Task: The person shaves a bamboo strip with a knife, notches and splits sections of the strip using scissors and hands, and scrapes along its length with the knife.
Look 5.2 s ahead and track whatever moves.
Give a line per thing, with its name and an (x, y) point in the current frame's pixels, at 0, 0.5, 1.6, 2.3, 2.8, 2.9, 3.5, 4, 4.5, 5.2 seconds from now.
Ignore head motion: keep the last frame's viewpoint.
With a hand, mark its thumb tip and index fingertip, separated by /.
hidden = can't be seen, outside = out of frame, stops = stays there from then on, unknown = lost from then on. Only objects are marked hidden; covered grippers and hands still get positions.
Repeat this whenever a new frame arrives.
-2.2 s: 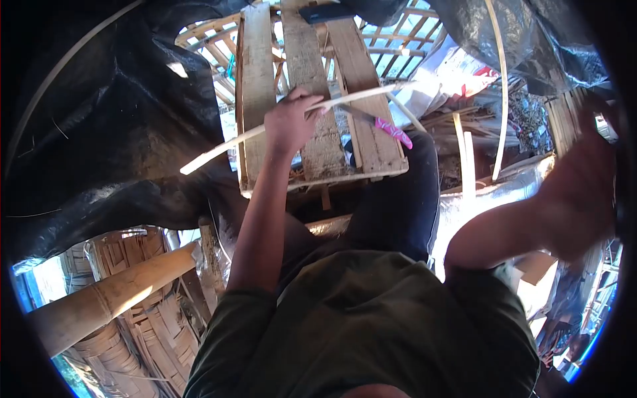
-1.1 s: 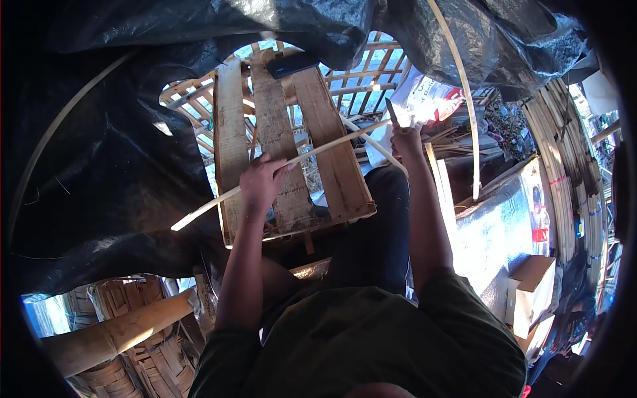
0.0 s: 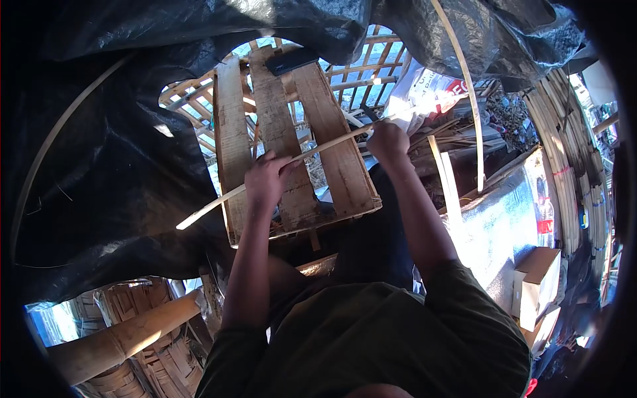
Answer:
knife with pink handle: (378, 122) (375, 121) (370, 119) (381, 114) (385, 105) (384, 104) (363, 115) (386, 111) (372, 112) (368, 114)
right hand: (378, 134)/(383, 130) (377, 132)/(381, 132) (377, 143)/(376, 136) (375, 123)/(378, 128) (368, 110)/(373, 116) (367, 111)/(373, 116) (356, 118)/(361, 118) (372, 113)/(377, 115) (365, 117)/(370, 112) (361, 122)/(368, 111)

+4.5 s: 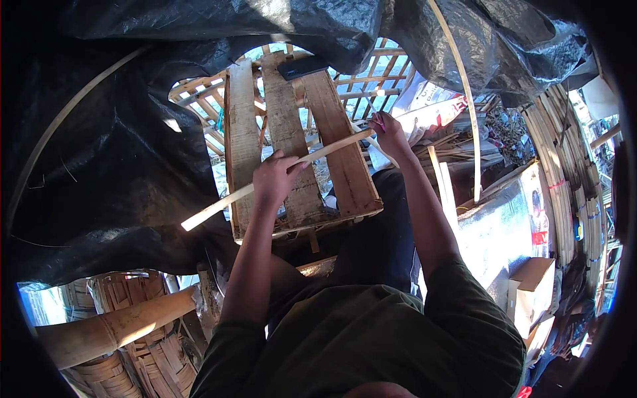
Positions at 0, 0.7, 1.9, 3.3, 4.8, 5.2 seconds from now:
knife with pink handle: (377, 119) (374, 121) (308, 124) stops
right hand: (371, 124)/(375, 119) (366, 128)/(374, 118) (321, 120)/(321, 109) (371, 132)/(378, 132) (379, 131)/(383, 127) (378, 129)/(379, 125)

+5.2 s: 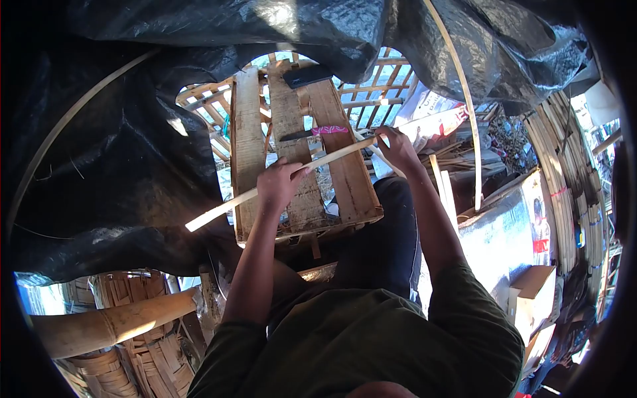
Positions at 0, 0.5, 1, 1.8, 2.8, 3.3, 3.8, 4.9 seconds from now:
right hand: (380, 137)/(381, 133) (378, 139)/(379, 135) (378, 138)/(380, 135) (381, 137)/(382, 134) (375, 137)/(379, 137) (376, 139)/(377, 134) (377, 139)/(376, 137) (405, 204)/(406, 171)

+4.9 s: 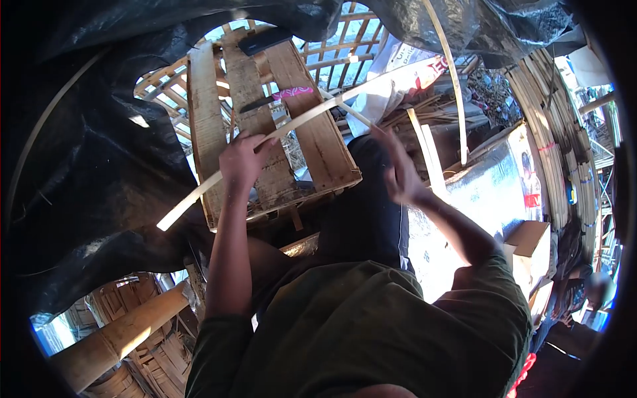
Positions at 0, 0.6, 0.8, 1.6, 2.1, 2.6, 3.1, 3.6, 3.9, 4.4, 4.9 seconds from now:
long thin bamboo strip: (293, 124) (297, 122) (297, 122) (292, 126) (289, 126) (285, 128) (279, 133) (280, 132) (279, 137) (272, 140) (281, 132)
knife with pink handle: (275, 97) (275, 97) (275, 97) (275, 97) (275, 97) (275, 97) (295, 67) (349, 106) (343, 100) (338, 93) (321, 111)
left hand: (276, 141)/(263, 138) (277, 141)/(262, 137) (277, 140)/(262, 136) (276, 142)/(265, 140) (276, 142)/(264, 139) (271, 141)/(263, 140) (267, 143)/(262, 140) (265, 145)/(262, 142) (260, 154)/(260, 149) (252, 161)/(248, 160) (254, 156)/(247, 157)
right hand: (384, 166)/(381, 128) (387, 132)/(384, 110) (386, 194)/(375, 169) (353, 155)/(360, 138) (371, 126)/(372, 120) (307, 94)/(304, 78) (304, 80)/(303, 70) (354, 107)/(356, 110) (337, 101)/(348, 109) (343, 93)/(347, 103) (328, 115)/(331, 116)

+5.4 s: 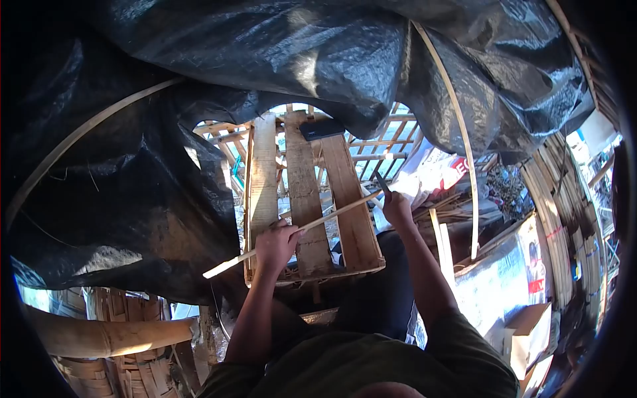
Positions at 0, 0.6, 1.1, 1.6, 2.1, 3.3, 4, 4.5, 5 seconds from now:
knife with pink handle: (387, 193) (379, 192) (368, 198) (374, 194) (376, 197) (367, 197) (359, 199) (357, 200) (364, 197)
right hand: (387, 191)/(389, 198) (378, 190)/(381, 200) (370, 194)/(374, 202) (369, 193)/(374, 201) (374, 193)/(380, 200) (368, 195)/(374, 206) (362, 197)/(366, 204) (360, 197)/(366, 206) (369, 194)/(371, 200)

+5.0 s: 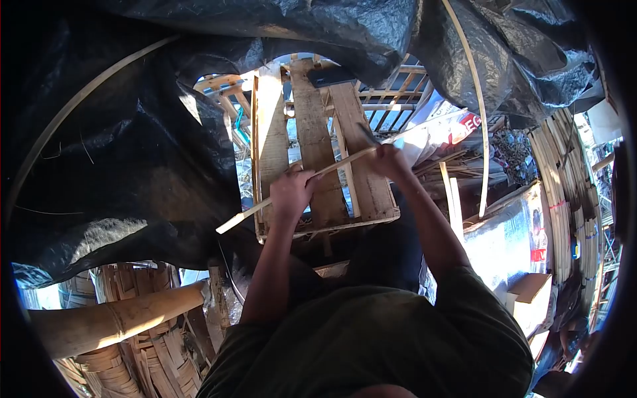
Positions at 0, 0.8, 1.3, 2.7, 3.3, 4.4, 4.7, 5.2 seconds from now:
long thin bamboo strip: (334, 166) (338, 163) (344, 156) stops
knife with pink handle: (377, 145) (417, 138) (407, 136) (434, 134) (447, 131) (408, 138) stops
left hand: (320, 176)/(313, 175) (320, 172)/(312, 174) (328, 163)/(320, 165) stops
right hand: (382, 143)/(384, 149) (417, 138)/(410, 153) (408, 133)/(407, 142) (430, 134)/(428, 138) (433, 130)/(426, 132) (429, 137)/(424, 144) (412, 139)/(405, 146) (429, 130)/(424, 137)

